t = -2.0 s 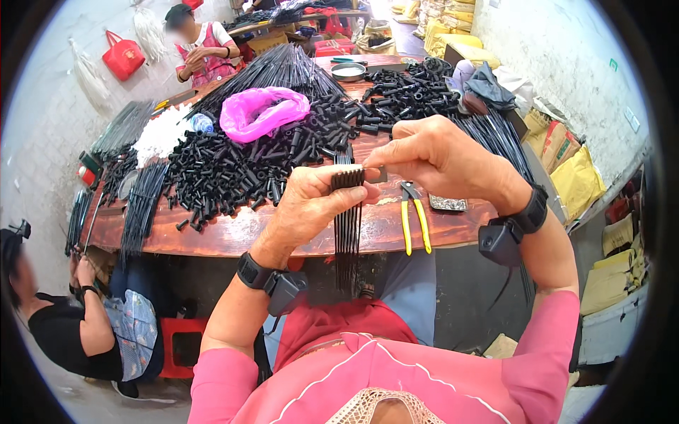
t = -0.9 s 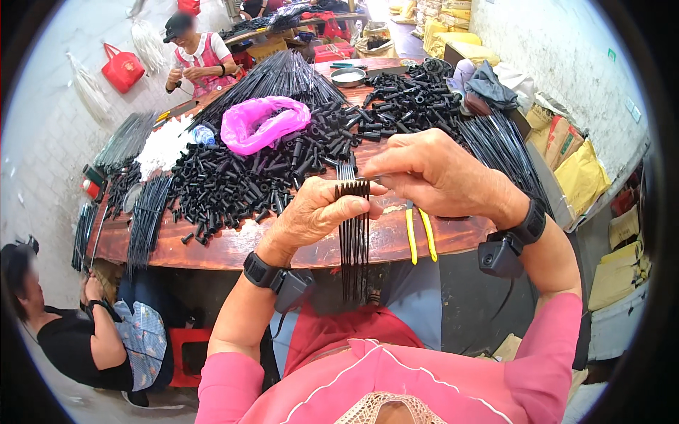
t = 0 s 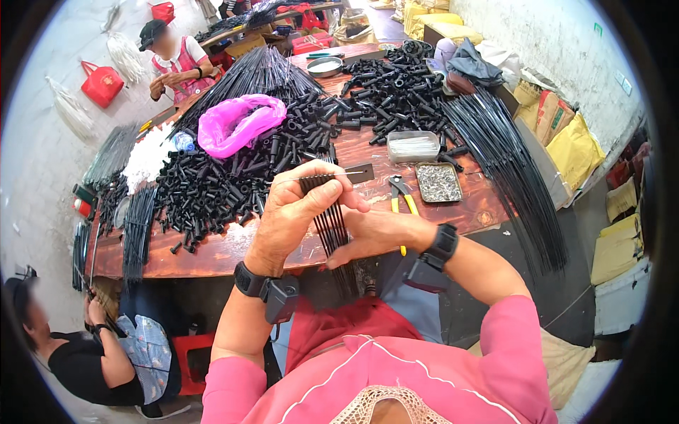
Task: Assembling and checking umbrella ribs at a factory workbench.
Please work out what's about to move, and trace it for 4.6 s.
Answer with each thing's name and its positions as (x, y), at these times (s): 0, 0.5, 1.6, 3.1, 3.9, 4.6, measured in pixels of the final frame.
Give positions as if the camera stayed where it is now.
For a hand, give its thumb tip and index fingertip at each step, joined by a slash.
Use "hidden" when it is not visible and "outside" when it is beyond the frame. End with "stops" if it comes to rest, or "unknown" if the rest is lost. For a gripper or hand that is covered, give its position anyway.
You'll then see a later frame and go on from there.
bundle of black umbrella ribs: (333, 233) (321, 243) (336, 259) hidden (336, 266) (335, 267)
thin silver wire: (329, 176) (298, 222) (282, 350) stops
left hand: (339, 185)/(349, 182) (335, 214)/(334, 181) (349, 217)/(339, 182) unknown
right hand: (333, 258)/(326, 235) (318, 266)/(314, 256) (424, 139)/(421, 139) (356, 165)/(335, 162) (360, 156)/(340, 157) (342, 161)/(335, 160)

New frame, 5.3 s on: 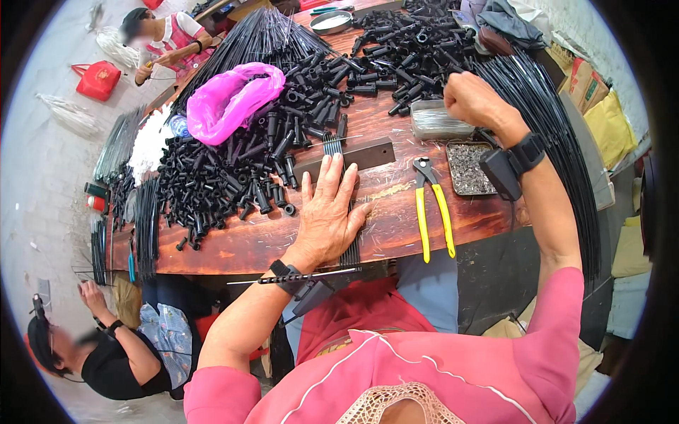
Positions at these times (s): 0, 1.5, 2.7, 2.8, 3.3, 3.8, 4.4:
right hand: (452, 104)/(449, 104) (375, 142)/(348, 134) (379, 133)/(345, 132) (379, 133)/(345, 131) (376, 132)/(345, 130) stops

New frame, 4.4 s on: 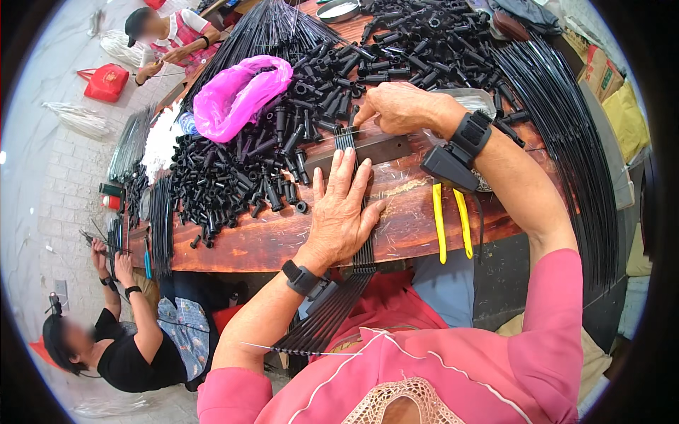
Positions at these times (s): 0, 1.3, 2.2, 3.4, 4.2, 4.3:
bundle of black umbrella ribs: (364, 264) (364, 264) hidden (378, 258) (386, 262) (387, 259)
handful of black plastic runners: hidden hidden (333, 108) (313, 122) (288, 130) (286, 130)
right hand: (386, 120)/(354, 124) (377, 120)/(354, 122) (371, 121)/(358, 119) (329, 128)/(316, 96) (299, 142)/(298, 106) (297, 143)/(295, 107)

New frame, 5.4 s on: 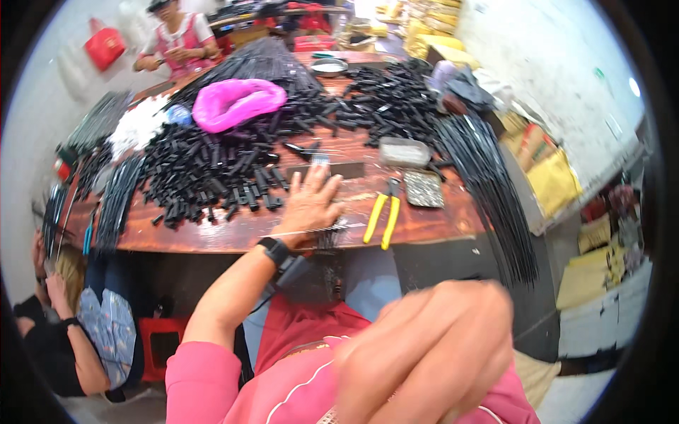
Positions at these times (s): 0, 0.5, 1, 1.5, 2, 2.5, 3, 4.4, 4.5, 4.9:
bundle of black umbrella ribs: (327, 237) (319, 237) (322, 241) (319, 242) (332, 254) (333, 257) (334, 254) (337, 250) (337, 249) (333, 242)
handful of black plastic runners: hidden hidden hidden hidden hidden (286, 125) (260, 154) (248, 132) (247, 131) hidden
right hand: outside outside outside (435, 414)/outside (343, 126)/(336, 122) (302, 138)/(292, 137) (283, 158)/(279, 154) (248, 129)/(258, 133) (246, 124)/(253, 125) (371, 171)/(354, 159)

